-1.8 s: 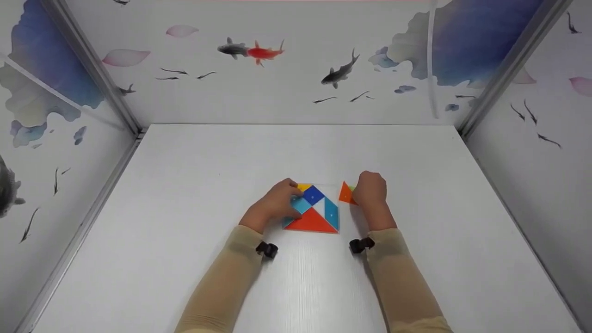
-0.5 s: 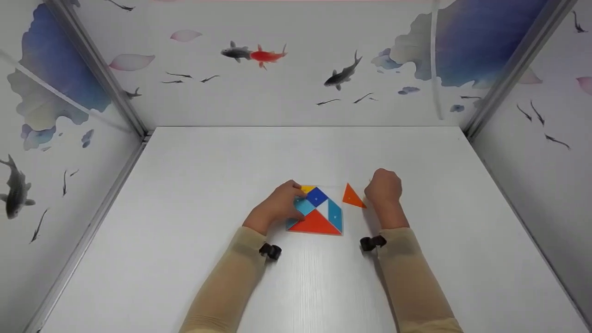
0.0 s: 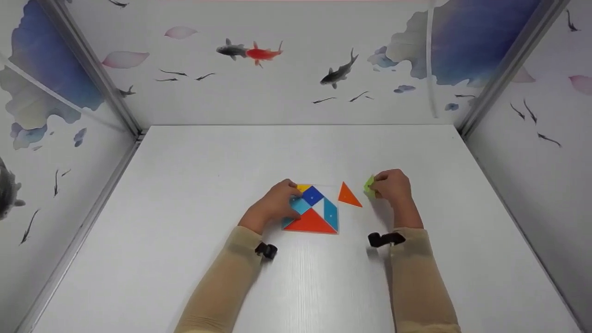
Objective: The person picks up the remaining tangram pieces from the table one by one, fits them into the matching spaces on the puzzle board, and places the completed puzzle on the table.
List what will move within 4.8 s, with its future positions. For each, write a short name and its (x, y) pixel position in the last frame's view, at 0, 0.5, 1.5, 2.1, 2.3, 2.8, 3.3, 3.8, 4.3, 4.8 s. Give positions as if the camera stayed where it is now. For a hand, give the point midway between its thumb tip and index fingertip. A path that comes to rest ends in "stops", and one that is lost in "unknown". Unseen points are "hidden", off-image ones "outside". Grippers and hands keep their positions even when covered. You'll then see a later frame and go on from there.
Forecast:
small green triangle tangram piece: (369, 187) (356, 187) (344, 192) (337, 196) (333, 198) (322, 203) stops
right hand: (377, 185) (363, 186) (350, 191) (345, 194) (340, 196) (329, 200) stops

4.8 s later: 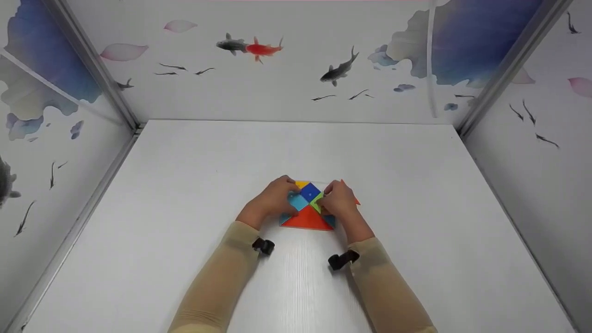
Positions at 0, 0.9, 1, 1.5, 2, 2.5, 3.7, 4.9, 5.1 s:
right hand: (325, 199) (324, 201) (324, 202) (324, 203) (324, 203) (327, 200) (349, 189) (346, 186) (343, 188)

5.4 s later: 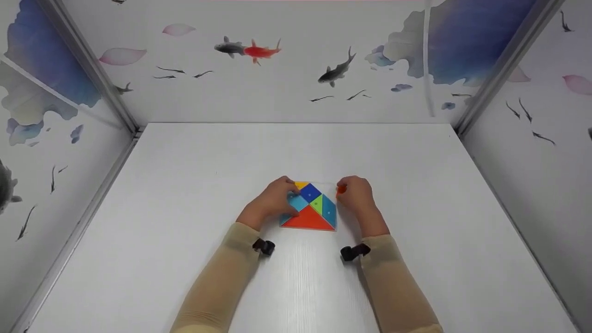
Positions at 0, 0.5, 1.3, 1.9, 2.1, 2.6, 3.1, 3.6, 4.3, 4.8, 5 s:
right hand: (343, 190) (343, 194) (345, 194) (341, 193) (341, 194) (342, 193) (342, 192) (346, 190) (348, 190) (354, 191) (358, 189)

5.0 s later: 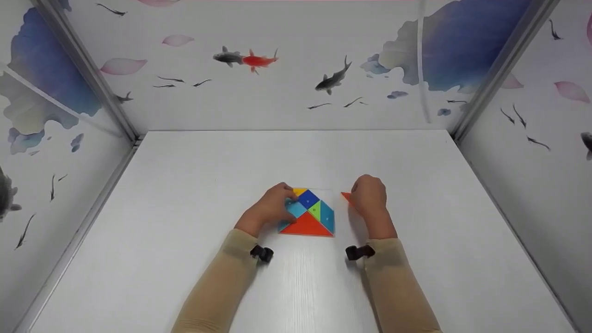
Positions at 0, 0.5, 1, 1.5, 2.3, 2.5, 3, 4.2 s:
orange triangle tangram piece: (349, 198) (353, 195) (351, 193) (347, 191) (333, 190) (330, 190) (328, 193) (326, 200)
right hand: (356, 195) (359, 188) (358, 189) (357, 185) (342, 183) (339, 184) (336, 187) (333, 193)

